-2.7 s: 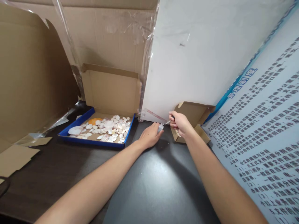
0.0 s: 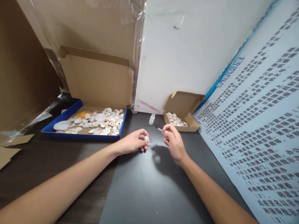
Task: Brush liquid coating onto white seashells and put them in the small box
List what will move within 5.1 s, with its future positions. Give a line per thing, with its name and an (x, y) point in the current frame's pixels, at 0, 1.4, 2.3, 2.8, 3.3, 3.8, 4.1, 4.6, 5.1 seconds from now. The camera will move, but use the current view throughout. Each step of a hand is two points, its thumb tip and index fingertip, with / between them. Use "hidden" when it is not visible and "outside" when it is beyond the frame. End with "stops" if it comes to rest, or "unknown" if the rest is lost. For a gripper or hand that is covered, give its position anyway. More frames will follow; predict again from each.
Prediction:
small brush with black cap handle: (162, 131) (156, 138) (158, 140) (156, 142) (156, 140) (156, 140) (158, 139) (156, 140) (158, 139)
right hand: (164, 131)/(165, 132) (157, 138)/(157, 142) (158, 140)/(159, 142) (156, 143)/(156, 143) (157, 141)/(156, 142) (156, 142)/(155, 142) (158, 140)/(158, 141) stops

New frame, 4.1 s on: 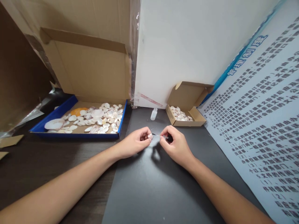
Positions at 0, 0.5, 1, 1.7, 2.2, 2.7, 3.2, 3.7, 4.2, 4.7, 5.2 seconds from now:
left hand: (156, 138)/(150, 139) (155, 140)/(150, 140) (154, 139)/(150, 140) (154, 138)/(151, 140) (155, 137)/(150, 138) (153, 137)/(150, 137) (153, 135)/(149, 135) (156, 136)/(148, 137) (155, 132)/(148, 133) (153, 131)/(150, 134) (153, 132)/(148, 135)

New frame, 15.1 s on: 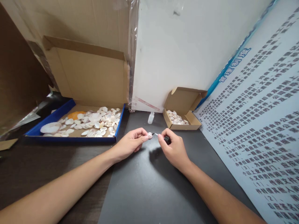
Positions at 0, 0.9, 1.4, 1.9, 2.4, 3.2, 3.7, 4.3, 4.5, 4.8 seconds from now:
small brush with black cap handle: (161, 136) (156, 140) (155, 141) (156, 142) (154, 144) (154, 143) (155, 144) (155, 142) (156, 139) (151, 141)
small white seashell: (149, 136) (146, 137) (144, 138) (143, 139) (144, 138) (144, 139) stops
left hand: (152, 136)/(148, 140) (147, 132)/(144, 139) (146, 136)/(144, 140) stops
right hand: (159, 135)/(163, 142) (155, 140)/(158, 144) (154, 141)/(156, 145) (154, 142)/(156, 147) (153, 144)/(155, 148) (153, 144)/(155, 149) (153, 144)/(155, 149) (154, 143)/(157, 148) (156, 140)/(157, 146) (152, 142)/(150, 145)

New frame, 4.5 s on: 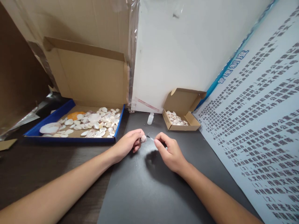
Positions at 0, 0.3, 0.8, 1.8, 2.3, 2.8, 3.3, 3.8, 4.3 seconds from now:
small brush with black cap handle: (156, 140) (151, 142) (150, 140) (154, 135) (153, 136) (155, 134) (152, 137) (155, 138) (156, 139)
small white seashell: (143, 139) (145, 139) (145, 139) (149, 135) (149, 136) (151, 134) (148, 136) (146, 137) (146, 138)
right hand: (155, 141)/(157, 147) (151, 142)/(149, 146) (151, 140)/(146, 142) (154, 137)/(150, 138) (153, 137)/(149, 138) (156, 135)/(152, 136) (153, 138)/(149, 139) (156, 139)/(155, 139) (155, 141)/(155, 140)

